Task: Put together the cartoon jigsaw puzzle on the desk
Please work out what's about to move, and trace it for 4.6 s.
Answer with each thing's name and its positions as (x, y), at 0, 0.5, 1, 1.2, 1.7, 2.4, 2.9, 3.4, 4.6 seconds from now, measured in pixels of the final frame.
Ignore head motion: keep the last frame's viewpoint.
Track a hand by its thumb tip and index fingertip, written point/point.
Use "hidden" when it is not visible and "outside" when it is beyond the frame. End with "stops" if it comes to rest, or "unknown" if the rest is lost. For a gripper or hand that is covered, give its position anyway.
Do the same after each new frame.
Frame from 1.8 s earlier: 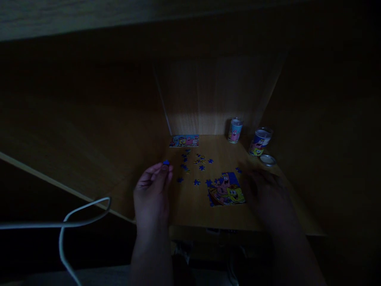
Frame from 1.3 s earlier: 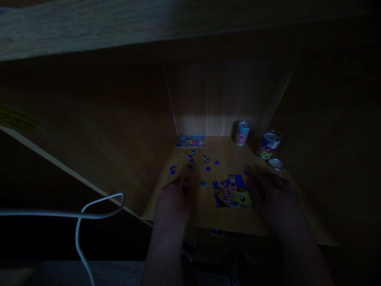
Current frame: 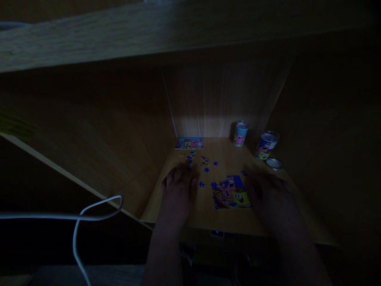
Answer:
left hand: (192, 180)/(193, 170) (195, 181)/(194, 177) (207, 185)/(207, 177) (209, 186)/(211, 179) (169, 184)/(170, 171) (170, 184)/(172, 176) (172, 184)/(173, 176) (173, 182)/(173, 174) (170, 183)/(173, 180)

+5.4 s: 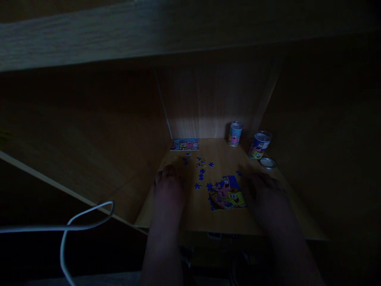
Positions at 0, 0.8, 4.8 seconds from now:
left hand: (174, 181)/(177, 169) (213, 176)/(209, 166) unknown

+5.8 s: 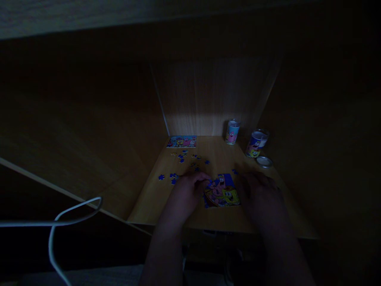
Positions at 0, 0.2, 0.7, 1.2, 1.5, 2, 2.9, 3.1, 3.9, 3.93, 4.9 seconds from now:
left hand: (207, 183)/(213, 183) (207, 184)/(213, 183) (206, 184)/(211, 183) (207, 184)/(212, 185) (202, 178)/(208, 179) (199, 182)/(209, 182) (204, 185)/(212, 190) (205, 185)/(213, 188) (208, 184)/(209, 183) (208, 184)/(210, 183) (213, 188)/(212, 181)
right hand: (241, 182)/(242, 177) (241, 183)/(242, 176) (241, 182)/(242, 176) (241, 182)/(241, 177) (241, 183)/(241, 176) (241, 182)/(241, 176) (241, 182)/(240, 175) (232, 186)/(228, 178) (221, 194)/(213, 187) (222, 194)/(213, 187) (250, 185)/(251, 168)

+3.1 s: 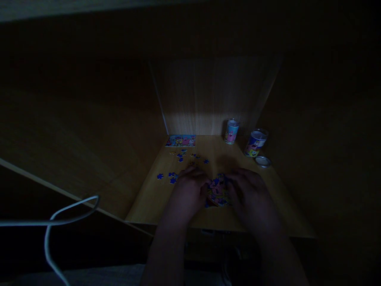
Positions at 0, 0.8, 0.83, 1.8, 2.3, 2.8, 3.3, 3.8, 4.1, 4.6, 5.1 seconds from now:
left hand: (204, 184)/(212, 188) (207, 183)/(208, 182) (207, 183)/(209, 182) (212, 188)/(211, 181) (164, 176)/(173, 167) (171, 176)/(176, 174) (182, 176)/(186, 177) (176, 178)/(183, 173) (195, 181)/(199, 180) (209, 192)/(213, 192) (208, 192)/(207, 196)
right hand: (231, 185)/(227, 177) (220, 194)/(212, 186) (220, 193)/(212, 186) (248, 185)/(250, 168) (245, 183)/(244, 173) (241, 184)/(237, 172) (242, 185)/(238, 171) (243, 185)/(237, 170) (241, 181)/(238, 180) (241, 182)/(239, 178) (253, 186)/(247, 172)

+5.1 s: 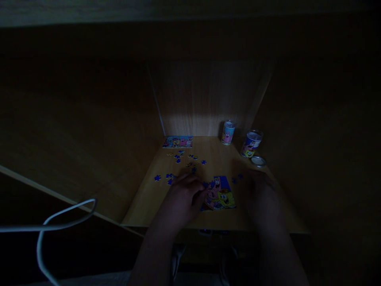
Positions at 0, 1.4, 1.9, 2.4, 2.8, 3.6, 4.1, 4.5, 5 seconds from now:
left hand: (206, 193)/(206, 197) (190, 186)/(193, 184) (188, 175)/(196, 166) (194, 174)/(195, 174) (192, 174)/(193, 172) (208, 179)/(216, 180) (206, 179)/(213, 180) (205, 180)/(212, 181) (207, 182)/(213, 183)
right hand: (250, 185)/(243, 172) (247, 178)/(243, 176) (235, 178)/(232, 177) (230, 180)/(228, 180) (230, 181)/(227, 181) (223, 188)/(220, 186) (238, 180)/(232, 177) (242, 180)/(238, 177) (236, 179)/(237, 180)

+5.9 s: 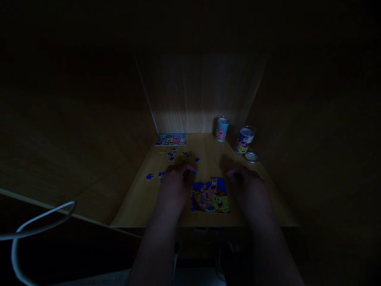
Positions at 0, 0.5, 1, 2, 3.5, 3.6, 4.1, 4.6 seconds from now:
blue jigsaw piece: hidden (218, 176) (205, 180) (217, 175) stops
left hand: (191, 173)/(195, 173) (209, 190)/(207, 182) (205, 192)/(203, 181) (214, 200)/(208, 194) (156, 178)/(160, 174) (160, 176)/(161, 175) (160, 176)/(162, 176) (191, 181)/(196, 176)
right hand: (232, 174)/(230, 175) (223, 177)/(220, 177) (210, 181)/(205, 182) (238, 176)/(240, 176) (240, 177)/(240, 174) (240, 177)/(239, 174) (238, 177)/(238, 175) (223, 185)/(223, 182)

